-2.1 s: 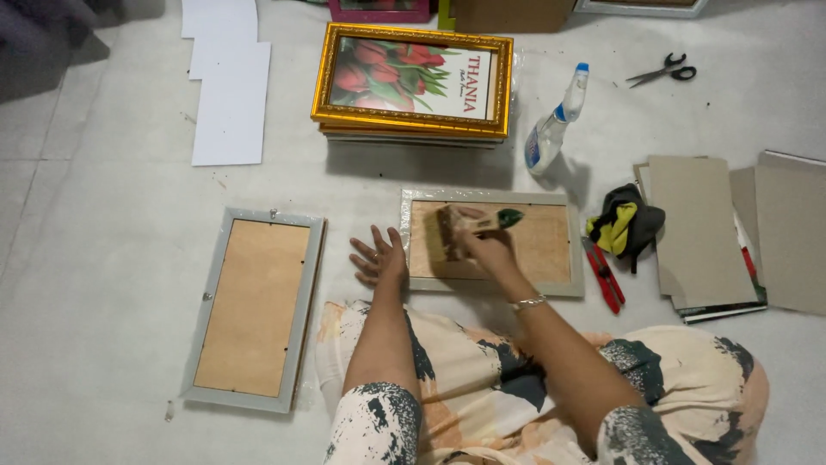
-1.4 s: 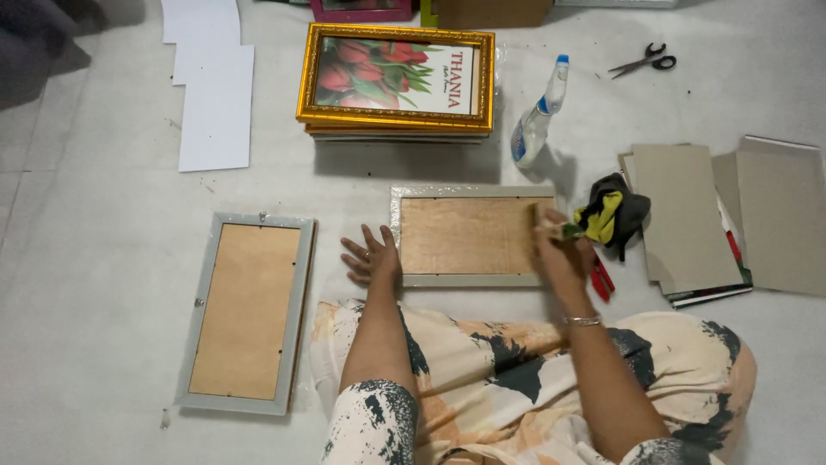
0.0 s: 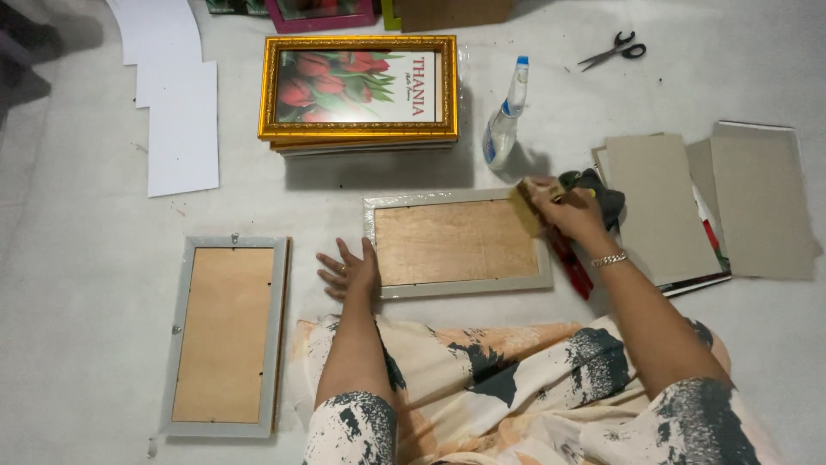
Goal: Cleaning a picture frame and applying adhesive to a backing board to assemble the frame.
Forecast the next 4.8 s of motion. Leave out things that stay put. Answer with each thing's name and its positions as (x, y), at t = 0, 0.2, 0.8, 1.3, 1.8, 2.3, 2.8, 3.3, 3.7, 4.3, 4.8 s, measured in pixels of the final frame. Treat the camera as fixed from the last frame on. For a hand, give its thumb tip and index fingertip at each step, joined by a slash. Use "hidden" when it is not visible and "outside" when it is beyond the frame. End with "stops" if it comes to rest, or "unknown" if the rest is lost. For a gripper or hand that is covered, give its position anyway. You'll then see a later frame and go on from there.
wide paintbrush with green-tipped wooden handle: (539, 203) (562, 149) (555, 154) stops
gold picture frame with tulip print and wooden backing: (457, 243) (457, 243) (457, 243) (458, 242) (460, 238) (476, 209) (469, 238) (462, 232) (455, 231) (460, 245) (460, 245)
left hand: (365, 238)/(338, 244) (374, 238)/(338, 242) (383, 242)/(338, 241) (381, 241)/(338, 239) (378, 239)/(361, 224) (351, 225)/(356, 205) (353, 237)/(366, 238) (367, 230)/(364, 233) (374, 237)/(364, 238) (371, 244)/(339, 241) (366, 241)/(331, 251)
right hand: (538, 203)/(541, 204) (553, 162)/(551, 144) (578, 169)/(546, 152) (533, 215)/(540, 203) (547, 217)/(558, 199) (585, 204)/(582, 192) (572, 230)/(570, 231) (547, 226)/(551, 225) (540, 237)/(541, 235) (561, 239)/(562, 233) (557, 207)/(568, 193)

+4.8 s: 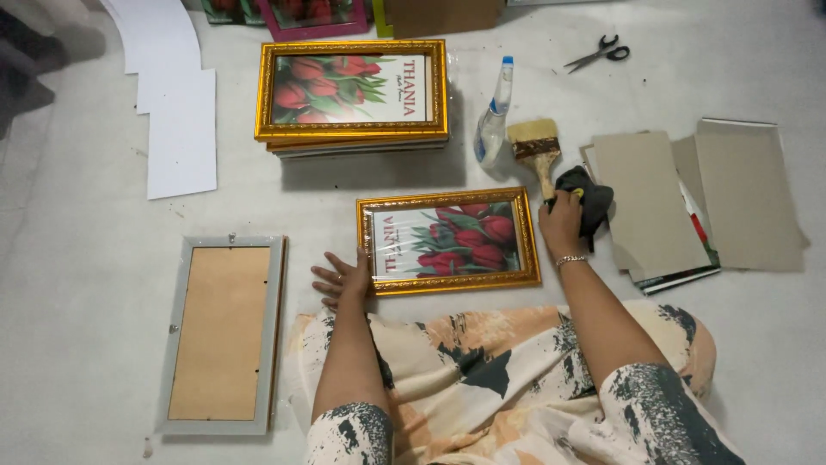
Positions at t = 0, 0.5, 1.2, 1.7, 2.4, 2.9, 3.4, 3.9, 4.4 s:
wide paintbrush with green-tipped wooden handle: (539, 155) (557, 163) (531, 248) (579, 218) (785, 382) (717, 339) (560, 303) (472, 305) (390, 277)
left hand: (358, 245)/(325, 256) (358, 248)/(326, 258) (361, 246)/(328, 256) (364, 261)/(340, 266) (299, 312)/(299, 320) (268, 388)/(264, 392) (312, 348)/(301, 343) (379, 351)/(375, 361) (358, 311)/(356, 305)
right hand: (545, 207)/(555, 192) (566, 160)/(583, 149) (519, 231)/(520, 229) (567, 198)/(569, 185) (781, 315)/(767, 290) (703, 284)/(692, 265) (548, 288)/(548, 278) (467, 305)/(465, 293) (385, 270)/(381, 257)

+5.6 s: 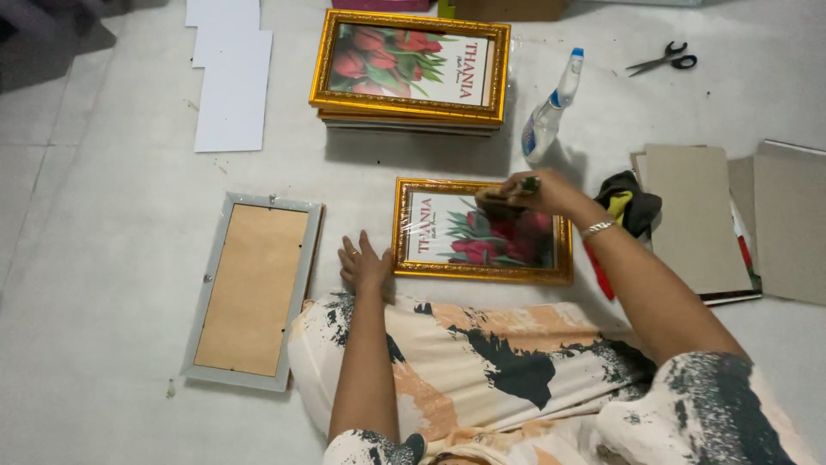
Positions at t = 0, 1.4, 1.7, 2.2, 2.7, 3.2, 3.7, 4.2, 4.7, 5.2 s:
wide paintbrush with green-tipped wooden handle: (508, 198) (476, 196) (492, 211) (544, 169) (592, 152) (596, 170) (429, 182) (496, 184) (548, 202) (407, 204)
left hand: (389, 249)/(362, 233) (370, 231)/(361, 233) stops
right hand: (508, 204)/(504, 189) (468, 197)/(473, 189) (485, 209)/(486, 206) (536, 179)/(540, 172) (574, 168)/(577, 157) (576, 171)/(590, 169) (433, 185)/(433, 178) (494, 182)/(498, 178) (543, 205)/(550, 191) (395, 204)/(399, 199)

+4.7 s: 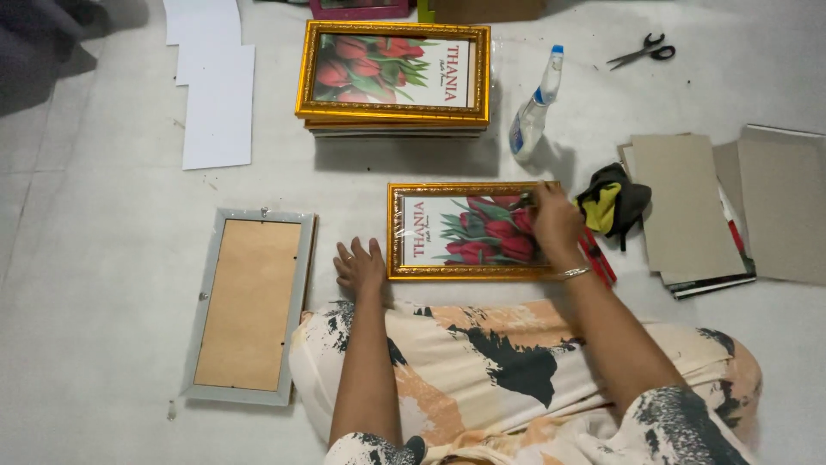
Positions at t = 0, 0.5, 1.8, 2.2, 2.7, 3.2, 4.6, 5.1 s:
wide paintbrush with green-tipped wooden handle: (534, 200) (394, 211) (406, 250) (539, 253) (550, 250) (522, 209) (439, 219) (417, 245)
left hand: (370, 238)/(355, 239) (364, 240)/(355, 236) (338, 239)/(349, 241) (344, 238)/(353, 242) (347, 236)/(355, 241) (349, 234)/(353, 240) stops
right hand: (530, 204)/(535, 189) (382, 211)/(387, 206) (399, 254)/(401, 245) (538, 255)/(536, 242) (556, 245)/(563, 244) (524, 197)/(527, 193) (434, 218)/(437, 210) (414, 238)/(416, 231)

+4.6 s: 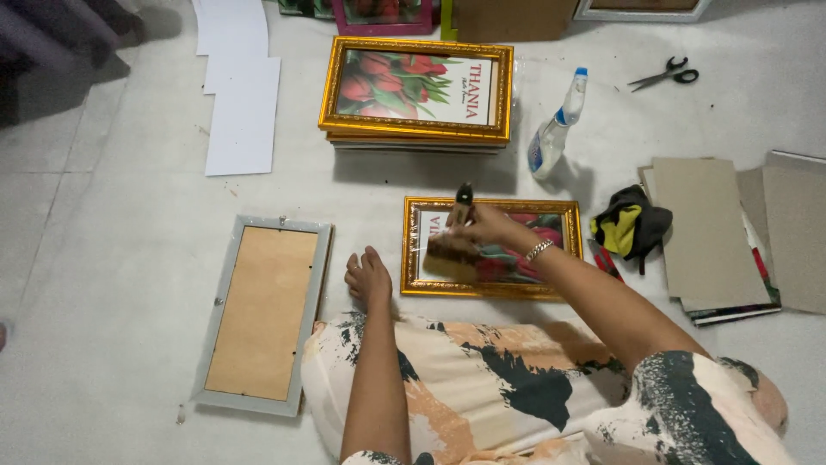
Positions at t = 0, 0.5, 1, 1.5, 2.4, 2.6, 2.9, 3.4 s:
wide paintbrush with green-tipped wooden handle: (456, 238) (433, 263) (421, 217) (433, 173) (614, 204) (534, 222) (408, 246) (553, 247)
right hand: (450, 237)/(454, 229) (430, 256)/(432, 249) (412, 216)/(420, 209) (422, 175)/(432, 171) (597, 205)/(610, 209) (533, 231)/(532, 205) (407, 257)/(406, 237) (538, 242)/(553, 262)

